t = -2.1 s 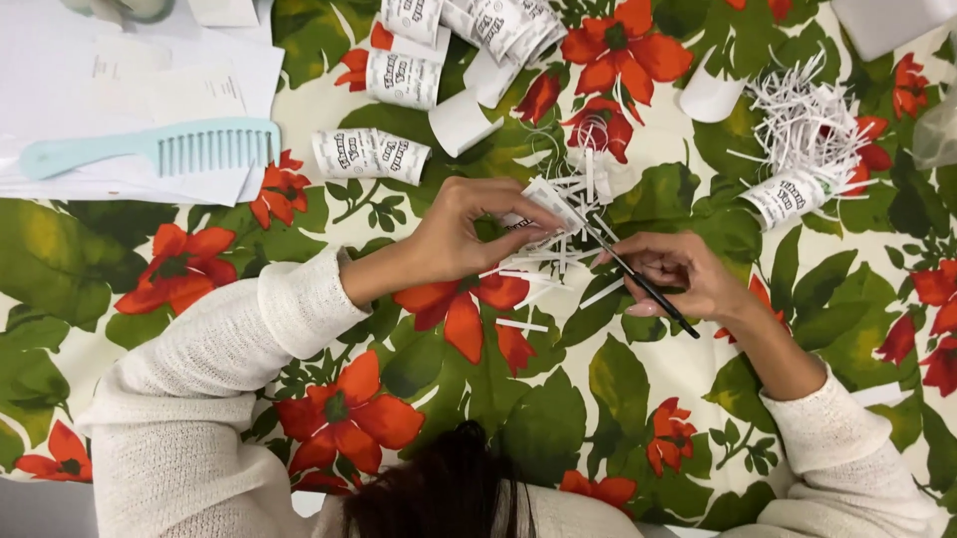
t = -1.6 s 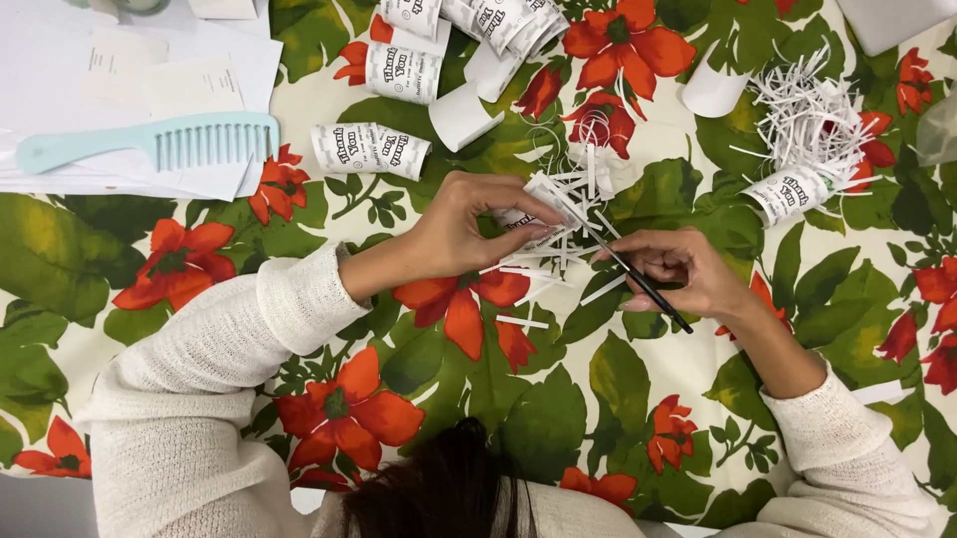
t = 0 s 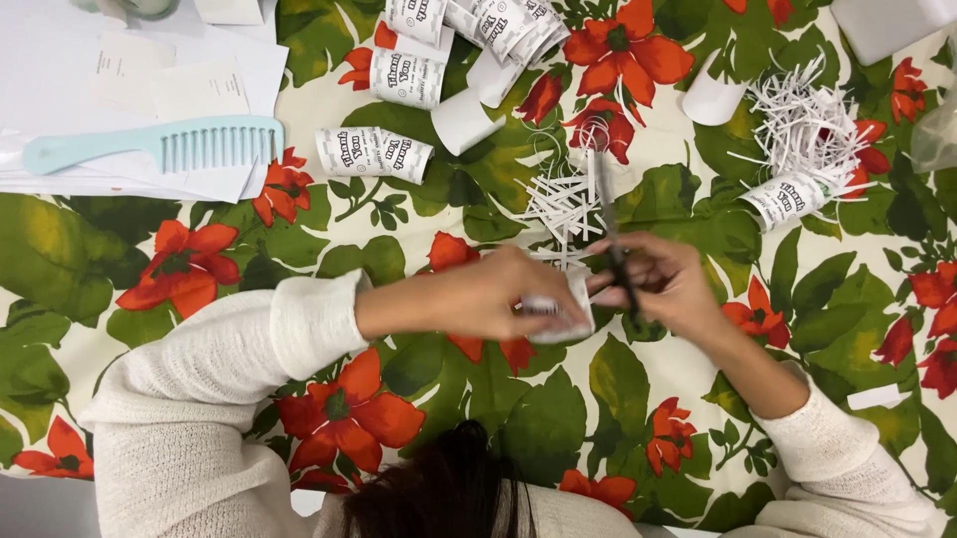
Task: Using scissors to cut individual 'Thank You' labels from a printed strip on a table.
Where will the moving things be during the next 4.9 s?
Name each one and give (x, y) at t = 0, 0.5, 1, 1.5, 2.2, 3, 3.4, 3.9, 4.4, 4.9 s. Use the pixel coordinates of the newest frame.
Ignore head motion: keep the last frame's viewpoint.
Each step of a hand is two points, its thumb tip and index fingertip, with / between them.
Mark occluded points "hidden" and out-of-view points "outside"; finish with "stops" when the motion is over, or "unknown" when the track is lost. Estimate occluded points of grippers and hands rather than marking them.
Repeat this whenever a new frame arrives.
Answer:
black-handled scissors: (613, 242) (666, 208) (654, 242) (633, 264) (607, 258) (603, 257) (600, 258) (606, 257) (605, 256) (625, 248)
white Thank You label: (559, 306) (584, 234) (587, 240) (557, 182) (551, 176) (548, 173) (546, 171) (566, 207) (569, 211) (548, 208)
left hand: (564, 326)/(589, 329) (555, 248)/(563, 227) (573, 256)/(579, 229) (550, 223)/(548, 159) (536, 214)/(533, 159) (536, 211)/(534, 156) (535, 211)/(531, 155) (554, 243)/(557, 189) (556, 245)/(563, 193) (554, 228)/(550, 197)
right hand: (600, 299)/(595, 244) (617, 246)/(644, 201) (600, 281)/(633, 240) (601, 313)/(601, 250) (589, 320)/(582, 268) (585, 307)/(584, 267) (583, 303)/(583, 265) (584, 304)/(587, 263) (584, 299)/(586, 263) (630, 295)/(608, 259)

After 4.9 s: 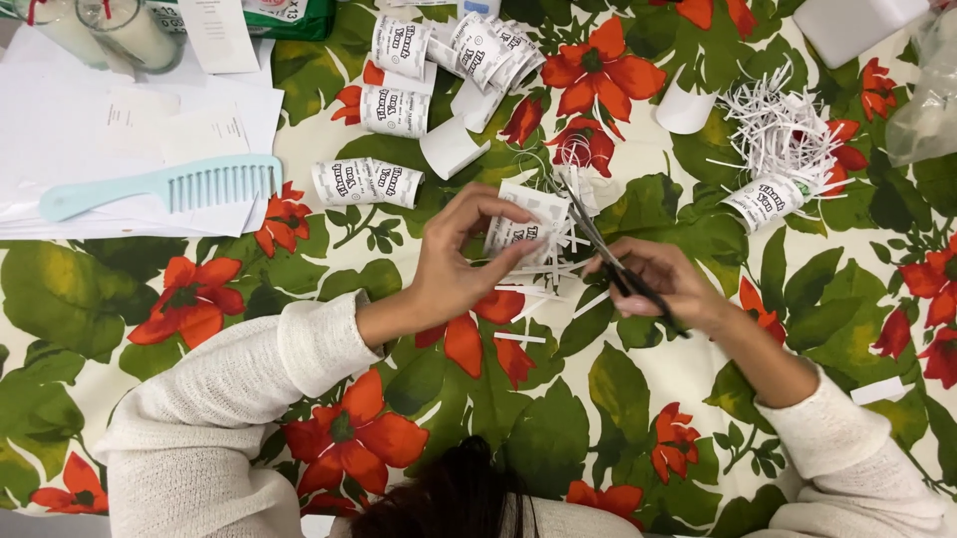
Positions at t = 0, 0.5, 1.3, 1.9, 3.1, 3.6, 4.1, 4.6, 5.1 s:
black-handled scissors: (607, 257) (610, 268) (606, 263) (602, 266) (619, 240) (615, 241) (613, 248) (607, 262) (600, 280)
white Thank You label: (528, 224) (522, 223) (523, 224) (528, 239) (394, 106) stops
white Thank You label: (345, 181) (345, 181) (345, 181) (345, 181) (345, 181) (358, 173) (349, 158) (494, 213) (521, 233)
left hand: (534, 242)/(528, 214) (532, 242)/(543, 222) (532, 243)/(543, 224) (533, 253)/(548, 233) (353, 90)/(317, 87) (333, 160)/(317, 170) (343, 153)/(312, 112) (503, 251)/(503, 216) (530, 255)/(547, 243)
right hand: (615, 302)/(593, 269) (619, 315)/(589, 273) (609, 306)/(591, 267) (606, 308)/(592, 264) (611, 286)/(607, 254) (609, 291)/(604, 255) (609, 294)/(604, 258) (614, 311)/(595, 270) (611, 334)/(582, 288)

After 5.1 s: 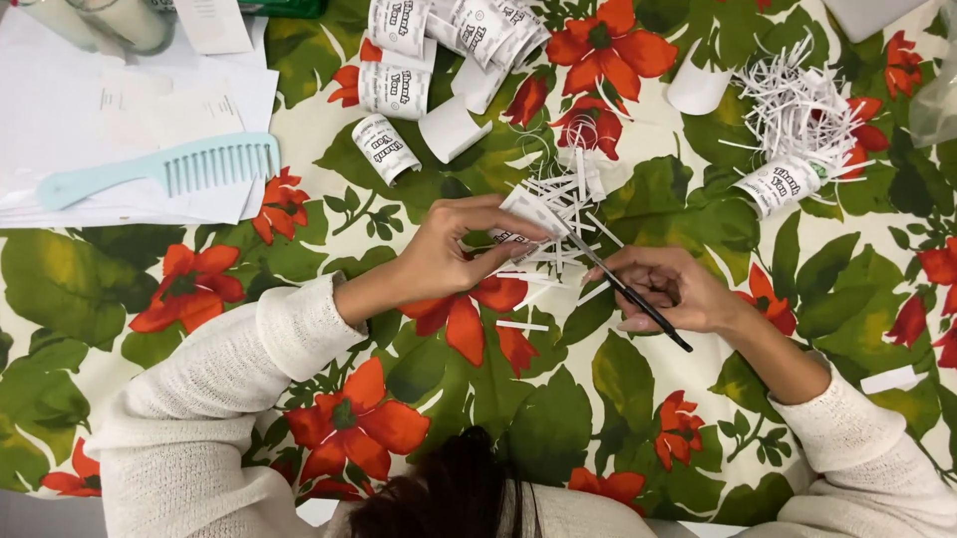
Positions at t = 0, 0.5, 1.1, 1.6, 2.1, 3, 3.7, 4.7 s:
black-handled scissors: (606, 271) (604, 273) (602, 272) (600, 276) (619, 249) (609, 216) (577, 278) (576, 276)
white Thank You label: (525, 221) (527, 229) (527, 231) (537, 240) (543, 300) (549, 221) (500, 186) (504, 192)
left hand: (533, 245)/(551, 233) (530, 250)/(553, 244) (529, 249)/(552, 244) (523, 260)/(551, 256) (536, 319)/(573, 310) (542, 259)/(544, 206) (517, 222)/(505, 167) (522, 228)/(510, 178)
right hand: (617, 326)/(587, 278) (615, 323)/(592, 276) (613, 319)/(595, 279) (604, 324)/(588, 283) (603, 307)/(594, 255) (563, 256)/(590, 212) (565, 332)/(557, 278) (563, 315)/(560, 279)

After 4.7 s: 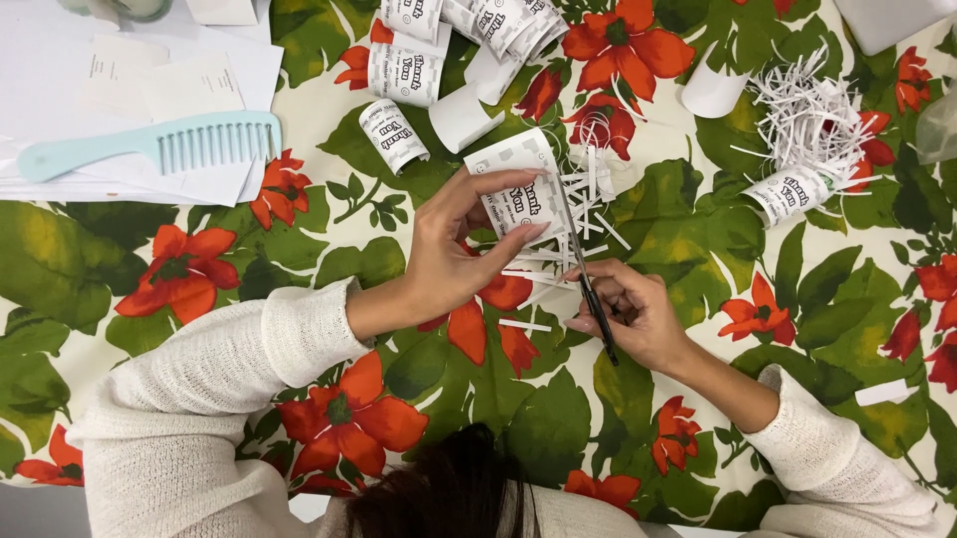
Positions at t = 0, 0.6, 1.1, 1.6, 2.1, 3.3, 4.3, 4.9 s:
black-handled scissors: (585, 278) (586, 275) (589, 270) (592, 265) (635, 253) (612, 257) (632, 238) (633, 235)
white Thank You label: (517, 188) (534, 197) (546, 215) (551, 222) (532, 208) (531, 216) (514, 161) (440, 18)
left hand: (537, 227)/(529, 175) (540, 237)/(533, 186) (545, 255)/(542, 204) (553, 258)/(554, 205) (535, 222)/(549, 203) (537, 229)/(557, 212) (511, 190)/(535, 156) (406, 102)/(359, 125)
right hand: (569, 317)/(568, 280) (566, 317)/(568, 276) (564, 311)/(567, 273) (571, 305)/(575, 268) (658, 301)/(620, 269) (620, 302)/(606, 261) (627, 285)/(616, 243) (627, 282)/(619, 243)

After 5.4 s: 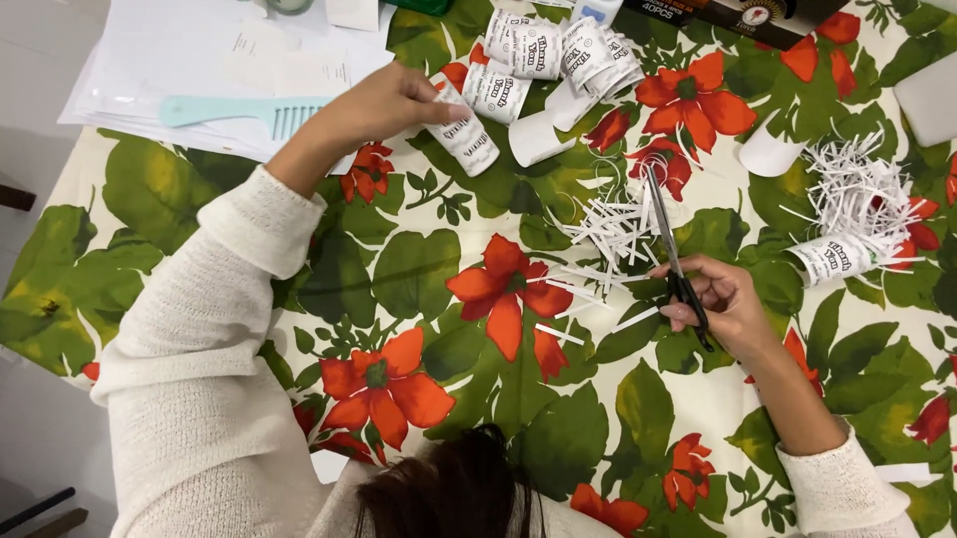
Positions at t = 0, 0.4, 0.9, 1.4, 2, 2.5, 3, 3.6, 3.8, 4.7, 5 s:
black-handled scissors: (674, 266) (671, 267) (678, 269) (662, 301) (660, 301) (659, 303) (656, 301) (651, 302) (679, 286) (616, 287) (615, 283)
white Thank You label: (453, 123) (428, 100) (560, 186) (602, 231) (605, 240) (604, 244) (605, 247) (607, 256) (607, 224) (581, 185) (581, 185)
left hand: (468, 114)/(399, 116) (423, 75)/(387, 121) (551, 188)/(559, 87) (605, 250)/(619, 237) (605, 254)/(623, 245) (601, 254)/(619, 245) (604, 253)/(618, 244) (607, 266)/(628, 256) (597, 246)/(619, 210) (591, 215)/(585, 153) (592, 216)/(586, 154)
right hand: (669, 312)/(662, 275) (664, 316)/(659, 277) (671, 318)/(662, 280) (669, 352)/(658, 301) (661, 350)/(647, 302) (660, 347)/(649, 304) (657, 347)/(650, 301) (649, 343)/(645, 302) (662, 326)/(660, 283) (593, 322)/(599, 279) (592, 321)/(598, 281)

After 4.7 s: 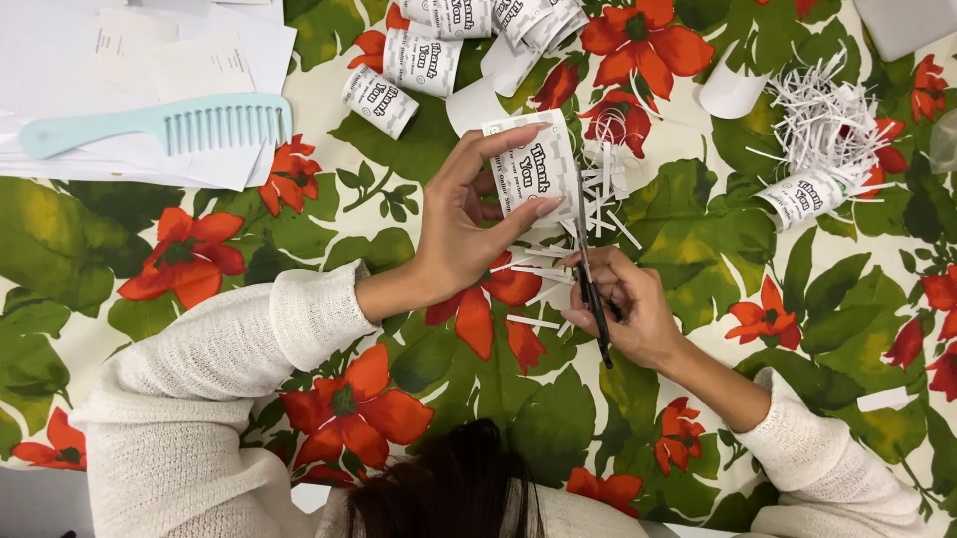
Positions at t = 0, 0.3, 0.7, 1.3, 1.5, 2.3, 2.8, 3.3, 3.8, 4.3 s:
black-handled scissors: (585, 269) (584, 265) (581, 263) (587, 264) (591, 264) (656, 229) (606, 267) (621, 251) (618, 260) (608, 262)
white Thank You label: (531, 167) (531, 168) (529, 165) (549, 200) (552, 205) (577, 233) (564, 282) (558, 290) (538, 189) (537, 208)
left hand: (546, 202)/(529, 131) (548, 203)/(531, 132) (545, 202)/(526, 132) (562, 231)/(556, 160) (562, 237)/(558, 171) (580, 260)/(584, 191) (570, 283)/(582, 230) (578, 310)/(577, 290) (548, 201)/(534, 207) (552, 221)/(522, 233)
right hand: (565, 312)/(566, 262) (564, 310)/(565, 265) (560, 306)/(565, 270) (563, 302)/(567, 262) (565, 301)/(572, 263) (601, 265)/(632, 223) (587, 316)/(586, 249) (604, 296)/(611, 225) (624, 316)/(589, 265) (619, 318)/(586, 274)

